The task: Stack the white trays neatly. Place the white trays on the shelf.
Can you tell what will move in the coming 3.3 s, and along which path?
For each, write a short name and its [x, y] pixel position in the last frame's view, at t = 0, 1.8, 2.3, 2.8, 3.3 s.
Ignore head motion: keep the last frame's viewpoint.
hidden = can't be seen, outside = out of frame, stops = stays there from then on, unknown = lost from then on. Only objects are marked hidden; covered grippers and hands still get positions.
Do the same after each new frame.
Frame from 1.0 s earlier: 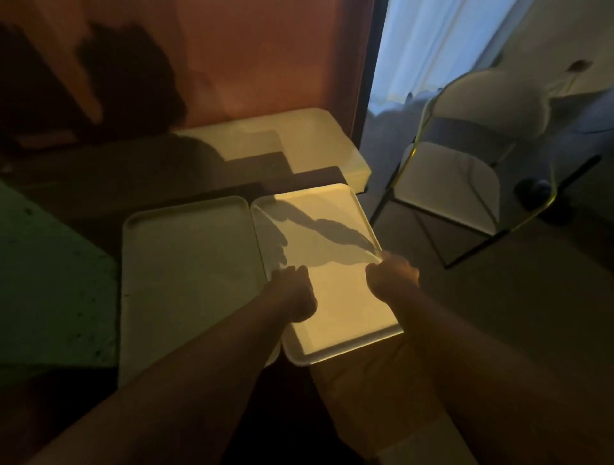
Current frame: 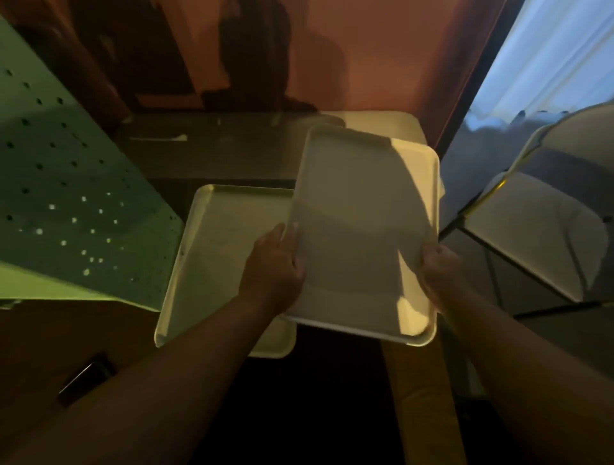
white rectangular tray: [365, 235] hidden hidden outside [9, 294]
white rectangular tray: [230, 267] hidden hidden outside hidden

